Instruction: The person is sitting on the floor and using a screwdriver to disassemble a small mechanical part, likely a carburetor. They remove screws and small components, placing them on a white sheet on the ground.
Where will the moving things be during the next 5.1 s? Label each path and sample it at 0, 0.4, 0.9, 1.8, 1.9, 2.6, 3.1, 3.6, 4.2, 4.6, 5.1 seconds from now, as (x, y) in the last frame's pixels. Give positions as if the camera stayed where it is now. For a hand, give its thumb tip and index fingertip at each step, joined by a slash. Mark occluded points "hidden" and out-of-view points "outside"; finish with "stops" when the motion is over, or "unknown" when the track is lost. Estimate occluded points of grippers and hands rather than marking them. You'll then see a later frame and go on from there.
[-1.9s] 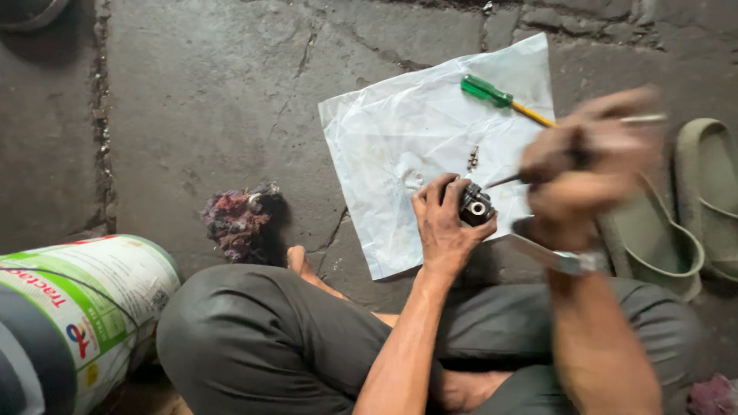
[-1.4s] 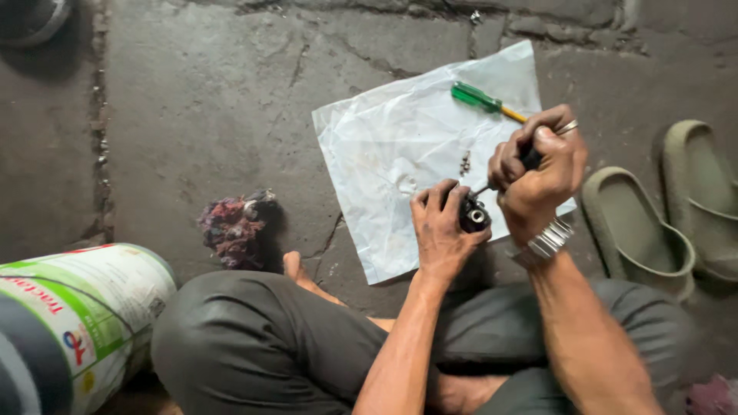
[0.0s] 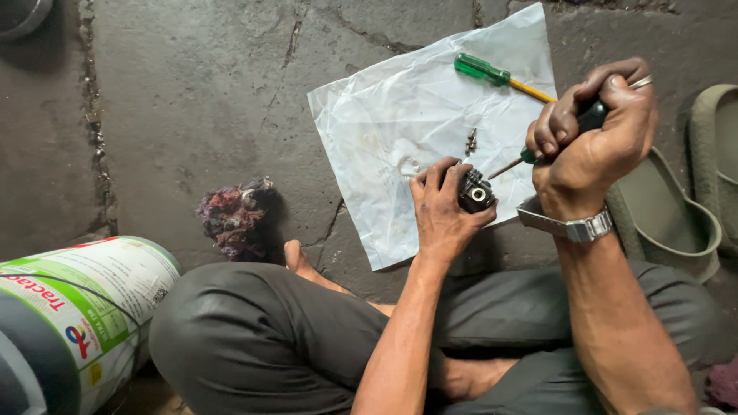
small dark metal carburetor: (475, 193) (462, 182) (461, 179) (451, 176) (450, 178) (451, 180) (448, 179) stops
short green-handled screwdriver: (542, 144) (510, 105) (521, 110) (546, 120) stops
long screwdriver with yellow shaft and green handle: (522, 88) (522, 88) (527, 85) (596, 240) (588, 238) (575, 246) (557, 244) (576, 241) (559, 242) (565, 234) (570, 234)
left hand: (490, 207)/(470, 168) (487, 194)/(457, 162) (485, 190)/(456, 159) (476, 187)/(448, 155) (474, 188)/(446, 155) (475, 192)/(449, 158) (470, 188)/(446, 156) stops
right hand: (613, 89)/(592, 99) (499, 100)/(510, 95) (502, 80)/(500, 56) (616, 256)/(635, 255) (607, 254)/(629, 253) (607, 273)/(601, 253) (594, 256)/(557, 243) (599, 245)/(579, 220) (589, 248)/(564, 244) (600, 243)/(585, 218) (610, 231)/(581, 225)

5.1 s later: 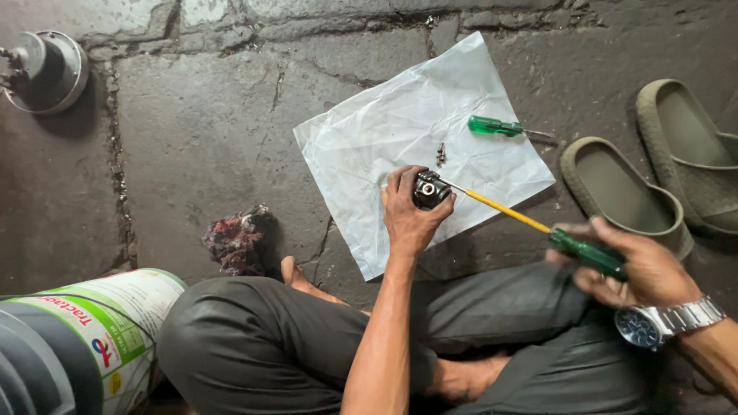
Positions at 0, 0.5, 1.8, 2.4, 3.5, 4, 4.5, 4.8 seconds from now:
small dark metal carburetor: (429, 189) (427, 189) (397, 176) (385, 178) (390, 180) (397, 182) stops
long screwdriver with yellow shaft and green handle: (534, 224) (533, 222) (473, 141) (407, 108) (431, 122) (457, 132) (447, 134) (454, 132)
left hand: (451, 198)/(424, 170) (449, 196)/(422, 169) (400, 158)/(400, 164) (376, 150)/(388, 164) (389, 160)/(395, 167) (401, 167)/(399, 168) (399, 164)/(399, 167) (404, 169)/(400, 167)
right hand: (588, 223)/(563, 222) (608, 218)/(579, 220) (496, 130)/(508, 88) (392, 66)/(393, 19) (439, 84)/(437, 38) (486, 110)/(500, 58) (458, 104)/(477, 57) (468, 106)/(488, 58)

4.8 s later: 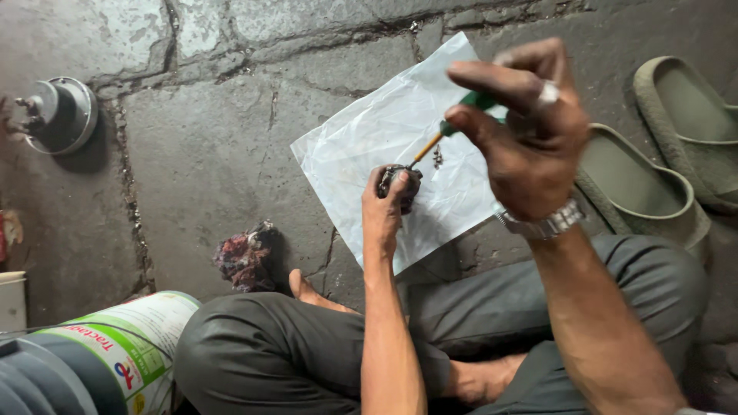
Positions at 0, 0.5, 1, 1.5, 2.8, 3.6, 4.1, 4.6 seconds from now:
small dark metal carburetor: (401, 187) (410, 184) (429, 187) (433, 185) (439, 188) (448, 188) (452, 189) (427, 181)
long screwdriver with yellow shaft and green handle: (439, 135) (520, 126) (562, 136) hidden hidden hidden (554, 200) (530, 181)
left hand: (405, 173)/(401, 172) (435, 188)/(401, 170) (458, 196)/(416, 166) (464, 195)/(420, 165) (466, 200)/(428, 166) (471, 203)/(437, 166) (473, 202)/(439, 165) (451, 188)/(423, 162)
right hand: (450, 109)/(464, 60) (613, 96)/(626, 49) (665, 75)/(674, 52) (441, 164)/(444, 154) (448, 172)/(452, 163) (456, 173)/(459, 163) (460, 175)/(468, 171) (474, 138)/(477, 117)

